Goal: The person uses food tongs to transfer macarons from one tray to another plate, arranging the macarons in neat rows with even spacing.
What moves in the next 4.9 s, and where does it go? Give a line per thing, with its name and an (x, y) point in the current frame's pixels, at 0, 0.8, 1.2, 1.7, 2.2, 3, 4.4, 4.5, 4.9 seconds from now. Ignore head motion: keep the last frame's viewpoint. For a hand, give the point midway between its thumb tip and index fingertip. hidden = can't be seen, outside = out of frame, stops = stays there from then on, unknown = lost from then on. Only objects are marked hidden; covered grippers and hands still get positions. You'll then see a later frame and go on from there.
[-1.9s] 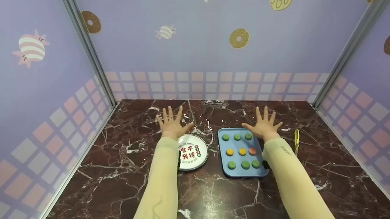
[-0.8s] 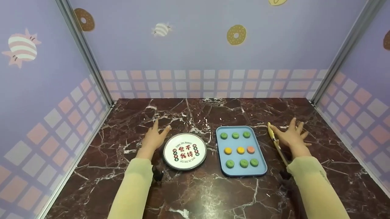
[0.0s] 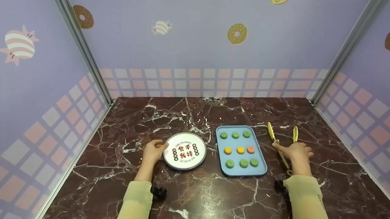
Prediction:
yellow-tipped food tongs: (285, 146) (285, 146) (287, 144) (290, 142) (290, 139) (279, 134) (248, 139) stops
right hand: (286, 144) (284, 145) (285, 146) (290, 145) (286, 142) (272, 137) (246, 142) (245, 144) (244, 146)

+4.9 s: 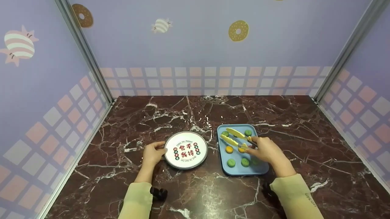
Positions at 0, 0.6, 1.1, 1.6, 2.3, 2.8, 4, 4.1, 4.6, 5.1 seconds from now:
yellow-tipped food tongs: (246, 142) (245, 142) (245, 142) (246, 141) (235, 138) (223, 140) (197, 145) stops
green macaron: (225, 134) (225, 134) (225, 134) (225, 132) (213, 131) (201, 133) (178, 142) stops
right hand: (245, 145) (245, 147) (245, 147) (245, 143) (235, 141) (223, 143) (200, 147) stops

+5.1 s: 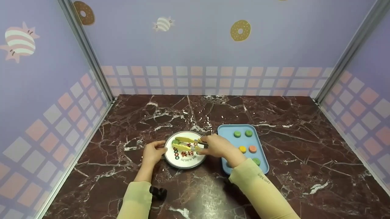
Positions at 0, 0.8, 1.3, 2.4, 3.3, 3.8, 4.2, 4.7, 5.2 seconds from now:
yellow-tipped food tongs: (196, 145) (198, 145) (211, 141) (246, 142) (257, 142) stops
right hand: (199, 148) (200, 147) (211, 144) (245, 144) (254, 145) stops

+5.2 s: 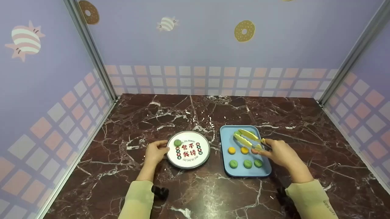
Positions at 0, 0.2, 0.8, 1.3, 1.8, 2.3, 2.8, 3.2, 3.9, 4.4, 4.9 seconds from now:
yellow-tipped food tongs: (259, 143) (258, 142) (250, 142) (240, 142) (229, 142) (218, 142) (211, 143) (209, 144) (208, 144) (210, 144) (218, 143)
green macaron: (237, 133) (236, 133) (226, 132) (216, 133) (204, 134) (195, 136) (188, 138) (186, 141) stops
right hand: (256, 145) (255, 146) (249, 144) (240, 145) (229, 146) (219, 144) (212, 146) (210, 147) (208, 147) (211, 147) (217, 145)

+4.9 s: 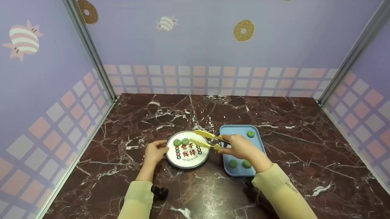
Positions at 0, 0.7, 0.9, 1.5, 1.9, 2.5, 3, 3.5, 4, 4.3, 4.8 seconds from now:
yellow-tipped food tongs: (218, 142) (236, 140) (242, 140) (260, 140) (268, 140) (269, 141) (268, 142) (269, 143) (269, 143) (267, 142) (261, 140)
green macaron: (250, 134) (250, 134) (250, 134) (250, 134) (250, 134) (250, 134) (250, 134) (250, 134) (249, 134) (247, 133) (239, 131)
right hand: (217, 145) (235, 144) (241, 144) (258, 141) (266, 143) (270, 147) (267, 147) (268, 147) (268, 145) (266, 145) (259, 144)

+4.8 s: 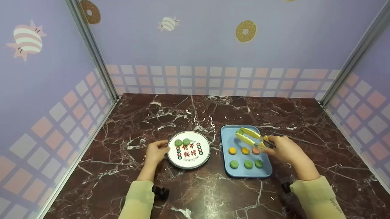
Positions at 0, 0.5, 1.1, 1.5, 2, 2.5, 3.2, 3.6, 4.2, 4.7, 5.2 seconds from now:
yellow-tipped food tongs: (262, 141) (251, 139) (238, 140) (228, 140) (219, 142) (216, 143) (217, 143) (222, 144) (238, 149) (251, 155) (258, 157)
green macaron: (240, 132) (228, 131) (215, 133) (206, 134) (196, 138) (195, 141) stops
right hand: (260, 145) (250, 141) (238, 144) (229, 145) (219, 146) (216, 146) (217, 146) (224, 148) (239, 154) (250, 156) (256, 160)

